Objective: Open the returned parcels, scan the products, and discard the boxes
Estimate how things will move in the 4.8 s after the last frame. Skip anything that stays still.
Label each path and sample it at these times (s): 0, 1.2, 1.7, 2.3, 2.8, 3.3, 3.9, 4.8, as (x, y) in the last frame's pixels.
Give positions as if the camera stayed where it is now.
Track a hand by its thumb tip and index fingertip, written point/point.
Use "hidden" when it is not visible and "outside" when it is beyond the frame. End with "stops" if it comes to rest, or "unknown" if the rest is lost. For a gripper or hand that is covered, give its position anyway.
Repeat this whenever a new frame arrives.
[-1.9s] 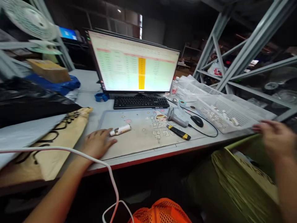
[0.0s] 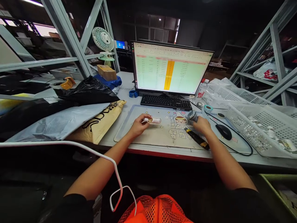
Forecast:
gray barcode scanner: (194, 118) (191, 123) stops
small white-capped bottle: (152, 120) (149, 114) stops
black computer mouse: (224, 132) (221, 126) (222, 128) (223, 128) (223, 128) (223, 128) (222, 128) (220, 128)
left hand: (150, 123)/(151, 119) (153, 116)/(150, 110) (191, 159)/(190, 159) (191, 133)/(182, 144) (141, 104)/(140, 110) (144, 108)/(141, 115) (145, 108)/(142, 116) (146, 108)/(143, 117)
right hand: (194, 123)/(196, 121) (214, 125)/(216, 121) (219, 129)/(221, 125) (220, 129)/(222, 125) (221, 129)/(221, 125) (221, 129)/(221, 125) (221, 129)/(221, 125) (218, 129)/(219, 126)

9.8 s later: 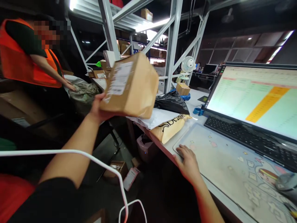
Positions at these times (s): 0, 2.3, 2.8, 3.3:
brown cardboard box with white label: (130, 87) (149, 102) stops

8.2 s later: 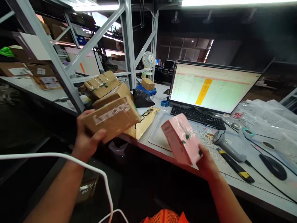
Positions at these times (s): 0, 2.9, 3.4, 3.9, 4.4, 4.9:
gray barcode scanner: (226, 146) (226, 146) (226, 144) (224, 142) (242, 172) (234, 149)
small brown taped carton: hidden (152, 113) (152, 113) (152, 113) (152, 113) (153, 107)
small pink taped parcel: (181, 139) (165, 122) stops
large brown beauty carton with clear tape: hidden hidden (184, 119) (187, 130) (188, 131) (195, 131)
right hand: (198, 142)/(185, 142) (163, 137)/(170, 122) (231, 144)/(235, 137) (227, 147)/(228, 145) (253, 182)/(245, 171) (233, 154)/(237, 150)

